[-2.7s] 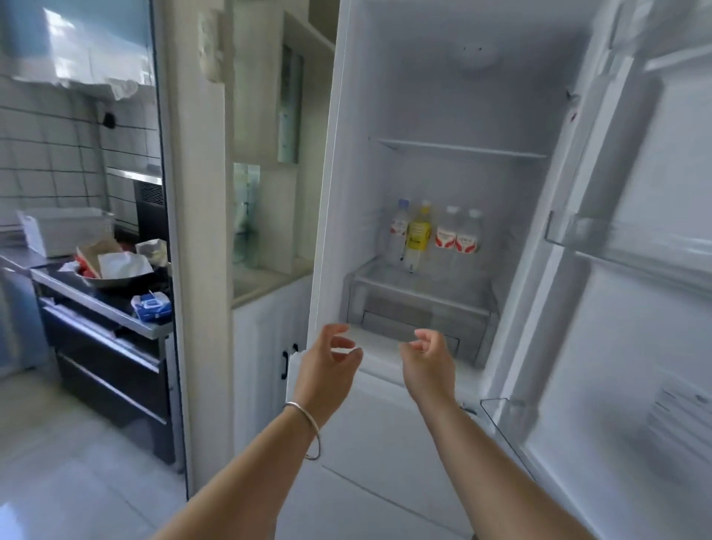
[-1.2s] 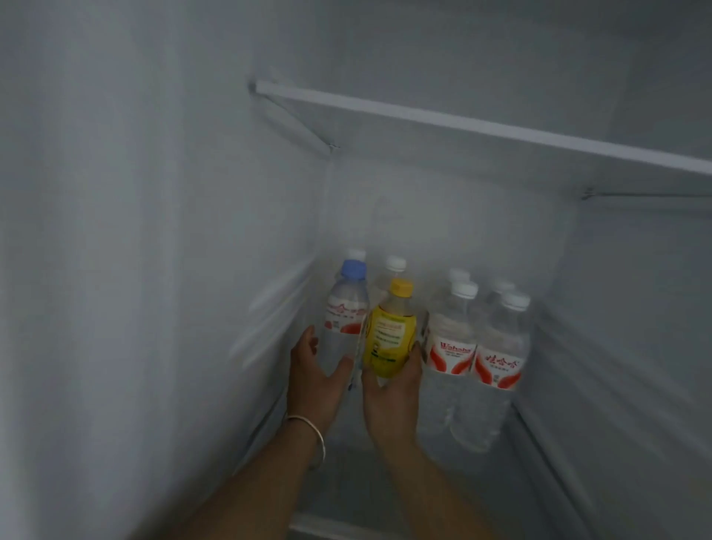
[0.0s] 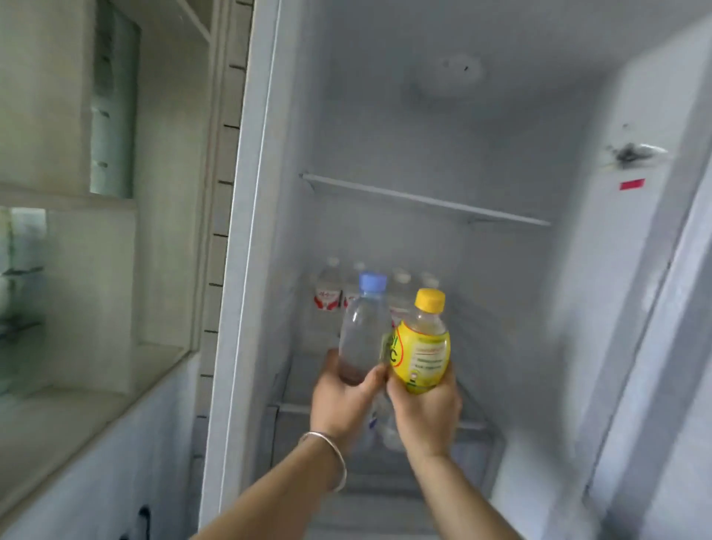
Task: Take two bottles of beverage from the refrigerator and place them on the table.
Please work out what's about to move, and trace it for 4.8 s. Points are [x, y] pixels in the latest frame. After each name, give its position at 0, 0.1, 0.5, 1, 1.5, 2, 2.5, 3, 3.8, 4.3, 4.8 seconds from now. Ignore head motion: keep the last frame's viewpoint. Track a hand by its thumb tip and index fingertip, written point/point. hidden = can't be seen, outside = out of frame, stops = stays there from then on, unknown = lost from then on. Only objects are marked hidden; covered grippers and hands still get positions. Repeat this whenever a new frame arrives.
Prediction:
clear bottle with blue cap: [363, 354] [378, 385] outside hidden hidden hidden outside outside [681, 508] [683, 506] [694, 515]
yellow-label drink bottle: [417, 365] [441, 405] outside hidden hidden hidden outside outside outside [711, 519] outside
left hand: [389, 366]/[369, 369] [403, 403]/[379, 401] outside unknown
right hand: [388, 371]/[415, 360] [401, 405]/[440, 398] outside unknown

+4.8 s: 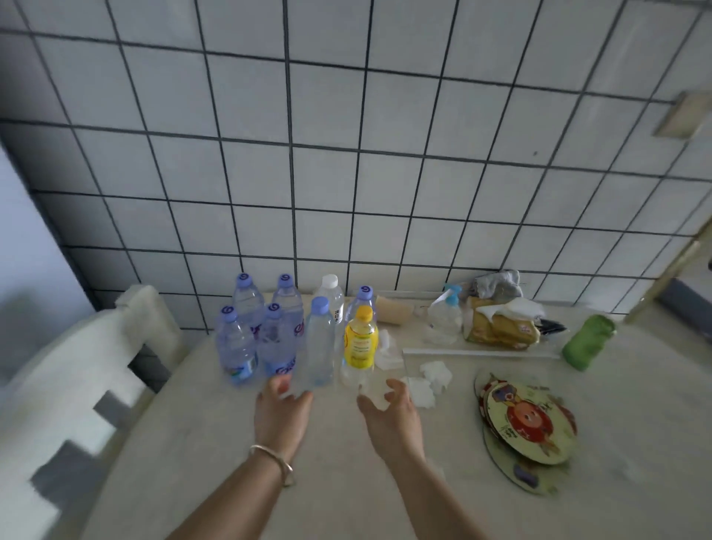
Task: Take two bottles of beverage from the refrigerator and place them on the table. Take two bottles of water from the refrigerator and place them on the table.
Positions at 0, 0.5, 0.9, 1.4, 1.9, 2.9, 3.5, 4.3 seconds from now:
left hand: [316, 389]/[296, 378] outside unknown
right hand: [359, 395]/[386, 379] outside unknown

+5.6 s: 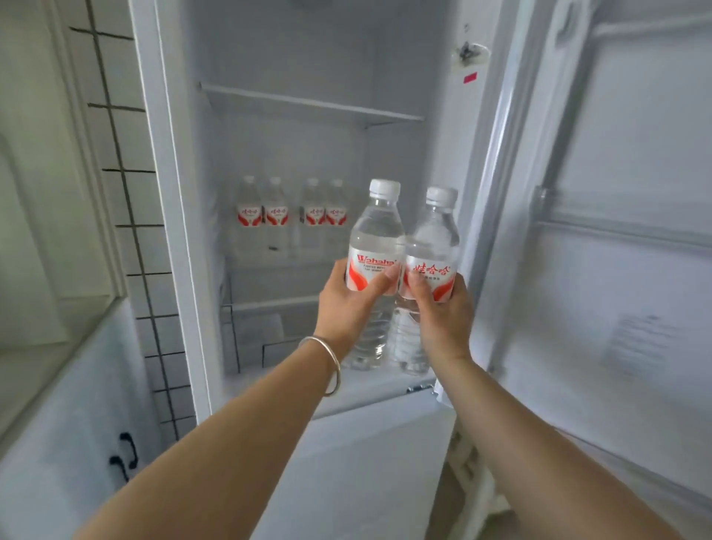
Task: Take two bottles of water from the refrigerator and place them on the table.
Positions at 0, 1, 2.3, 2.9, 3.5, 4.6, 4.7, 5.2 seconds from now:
red-label water bottle: [372, 274] outside outside [578, 330] [520, 331] stops
red-label water bottle: [427, 279] hidden outside [601, 324] [537, 328] [527, 330] stops

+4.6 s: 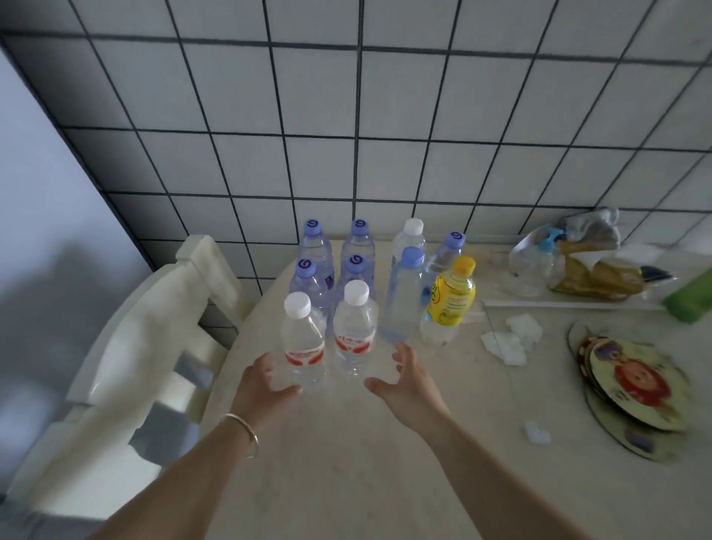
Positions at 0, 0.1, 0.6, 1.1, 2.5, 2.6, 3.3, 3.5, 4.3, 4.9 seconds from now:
left hand: [309, 391]/[285, 359] [307, 394]/[277, 365] outside unknown
right hand: [362, 377]/[394, 340] [379, 383]/[413, 348] outside unknown

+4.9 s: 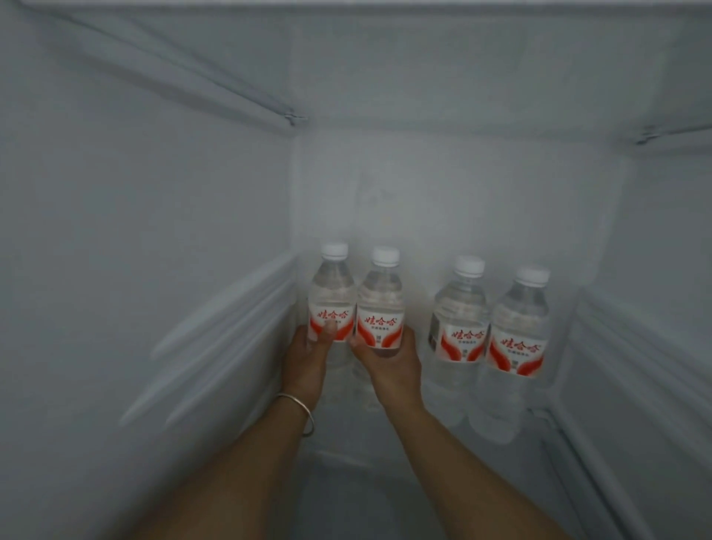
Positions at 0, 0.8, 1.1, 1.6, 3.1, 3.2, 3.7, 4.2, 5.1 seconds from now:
red-label water bottle: [330, 324] outside hidden hidden hidden hidden hidden outside outside
red-label water bottle: [379, 328] outside hidden hidden hidden hidden hidden outside outside
left hand: [338, 313]/[338, 317] outside unknown
right hand: [349, 339]/[382, 322] outside unknown

